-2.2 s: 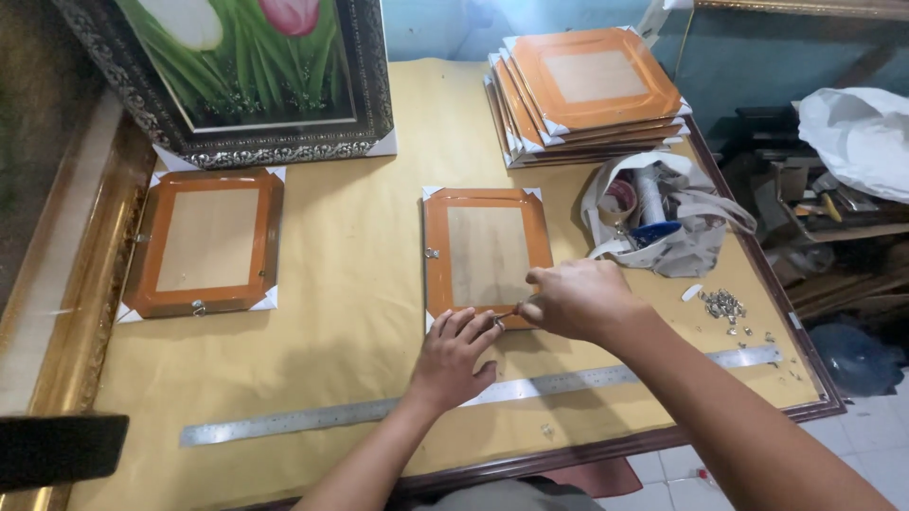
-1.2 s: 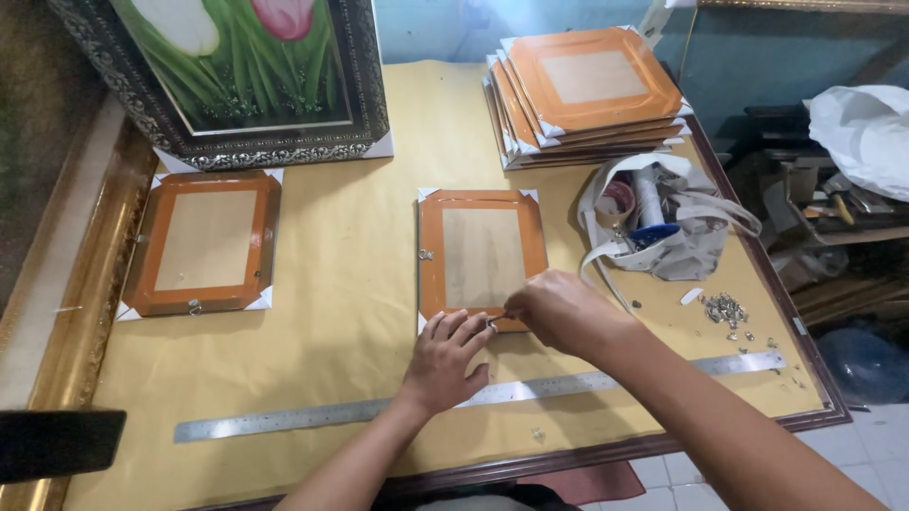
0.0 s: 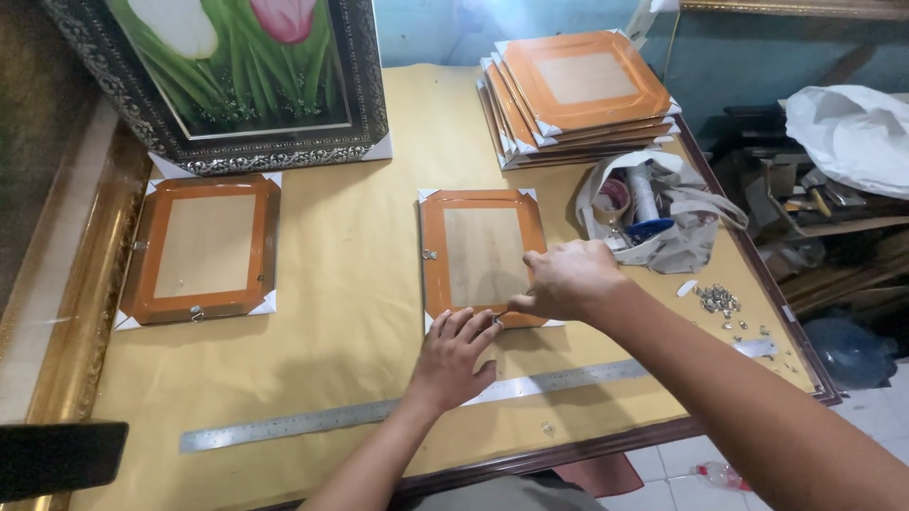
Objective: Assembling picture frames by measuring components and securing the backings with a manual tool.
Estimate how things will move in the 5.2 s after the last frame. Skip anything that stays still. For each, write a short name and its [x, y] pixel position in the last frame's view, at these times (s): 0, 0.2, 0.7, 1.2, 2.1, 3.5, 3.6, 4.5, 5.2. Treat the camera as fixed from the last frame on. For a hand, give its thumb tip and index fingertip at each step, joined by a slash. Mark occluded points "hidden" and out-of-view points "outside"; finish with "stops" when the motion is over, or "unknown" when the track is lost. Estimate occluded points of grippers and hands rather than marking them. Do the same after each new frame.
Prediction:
right hand: [514, 300]/[534, 272] [554, 296]/[532, 305] [527, 280]/[568, 289] [517, 298]/[531, 310] [516, 275]/[554, 299] [511, 289]/[531, 319] [498, 292]/[540, 304] [548, 306]/[527, 278] [548, 322]/[508, 292]

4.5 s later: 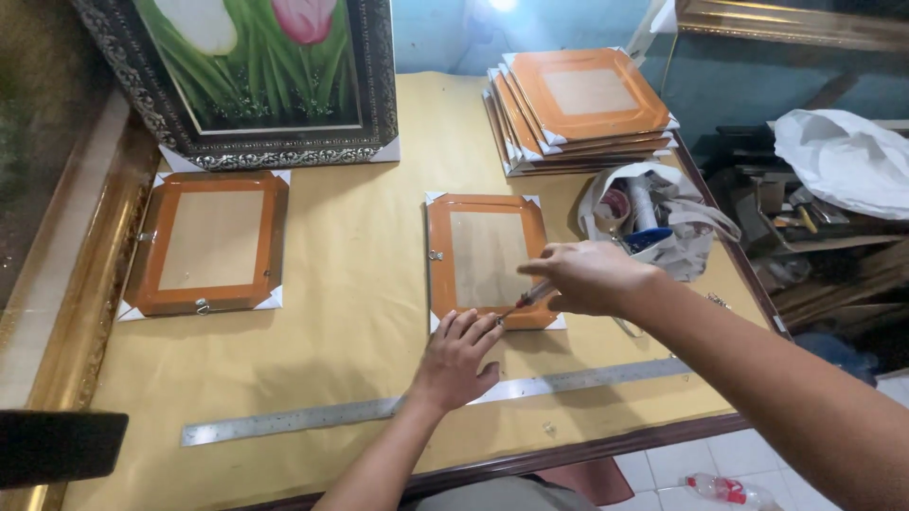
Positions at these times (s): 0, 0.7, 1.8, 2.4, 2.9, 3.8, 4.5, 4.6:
right hand: [555, 305]/[535, 278] [555, 320]/[516, 290] [539, 311]/[554, 321] [545, 313]/[530, 320] [598, 290]/[544, 289] [561, 313]/[522, 317] [576, 286]/[530, 304] [548, 294]/[538, 311]

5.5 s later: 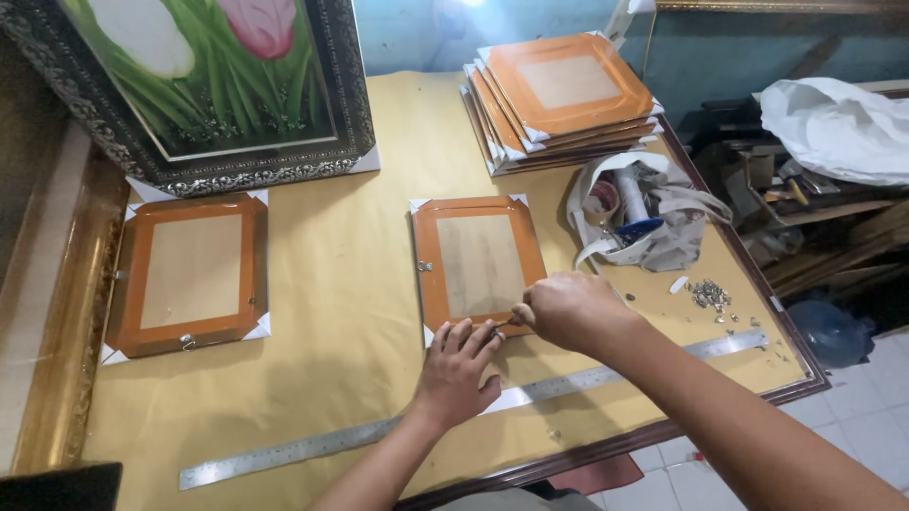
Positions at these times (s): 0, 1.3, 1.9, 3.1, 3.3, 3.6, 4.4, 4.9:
right hand: [516, 308]/[537, 324] [560, 329]/[516, 327] [566, 310]/[528, 337] [510, 310]/[540, 293] [554, 296]/[504, 317] [521, 298]/[547, 315] [498, 301]/[532, 305] [550, 320]/[499, 300]

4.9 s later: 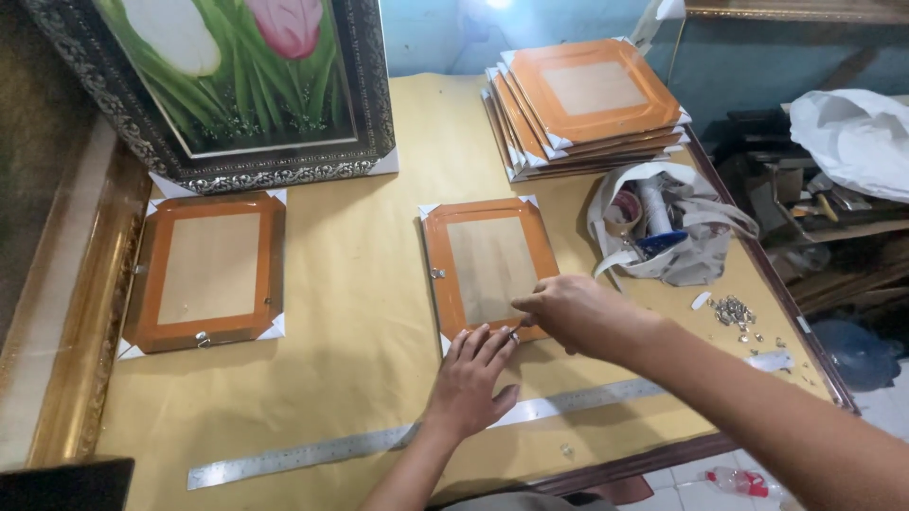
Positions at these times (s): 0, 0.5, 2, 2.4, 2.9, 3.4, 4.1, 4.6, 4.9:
small screwdriver with red and clear handle: [530, 319] [540, 316] [546, 321] [540, 323] [537, 325] [552, 319] [545, 318] [543, 317] [550, 314]
right hand: [570, 333]/[519, 311] [574, 307]/[535, 320] [597, 308]/[538, 326] [525, 302]/[550, 328] [551, 320]/[549, 328] [578, 317]/[542, 308] [534, 323]/[545, 288] [537, 305]/[553, 309] [592, 300]/[550, 305]

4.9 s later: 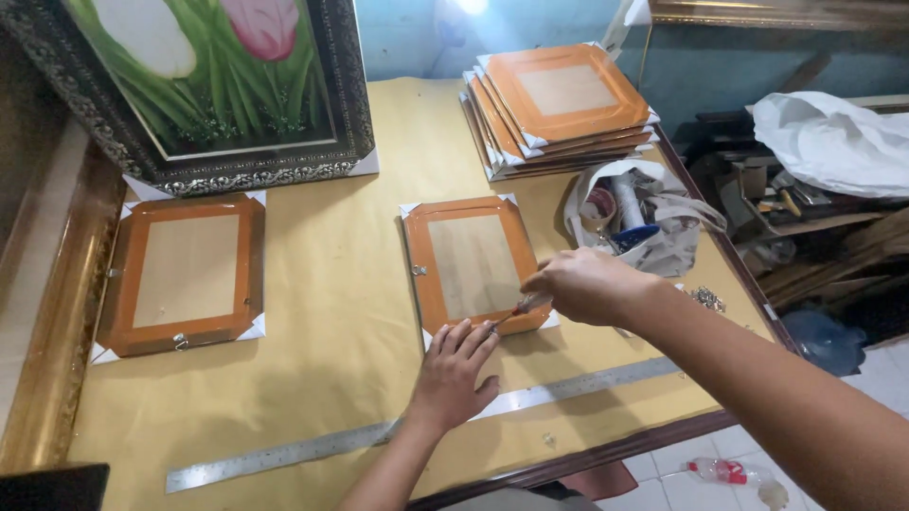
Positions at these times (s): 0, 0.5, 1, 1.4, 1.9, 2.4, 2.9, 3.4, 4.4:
small screwdriver with red and clear handle: [525, 304] [516, 308] [508, 310] [520, 304] [517, 305] [518, 314] [524, 313] [526, 308] [519, 314]
right hand: [565, 288]/[526, 295] [494, 290]/[534, 298] [512, 302]/[530, 309] [522, 314]/[524, 278] [511, 277]/[539, 285] [542, 310]/[532, 310] [568, 304]/[519, 321] [518, 280]/[557, 286] [558, 308]/[515, 324]

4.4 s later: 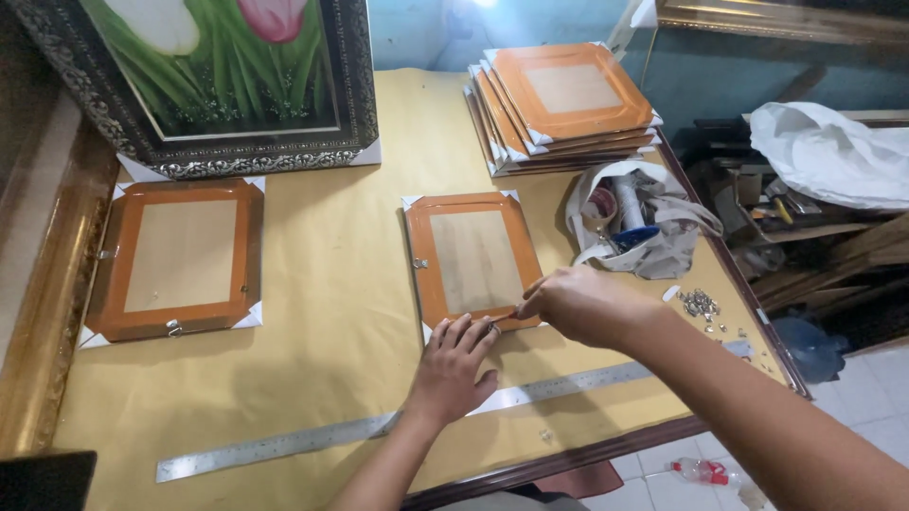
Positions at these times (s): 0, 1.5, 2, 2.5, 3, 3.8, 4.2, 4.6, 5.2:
right hand: [560, 305]/[517, 319] [560, 307]/[522, 316] [506, 298]/[530, 299] [533, 300]/[541, 301] [547, 301]/[519, 314] [534, 310]/[540, 322] [557, 307]/[541, 279] [527, 291]/[530, 311] [545, 297]/[522, 287]

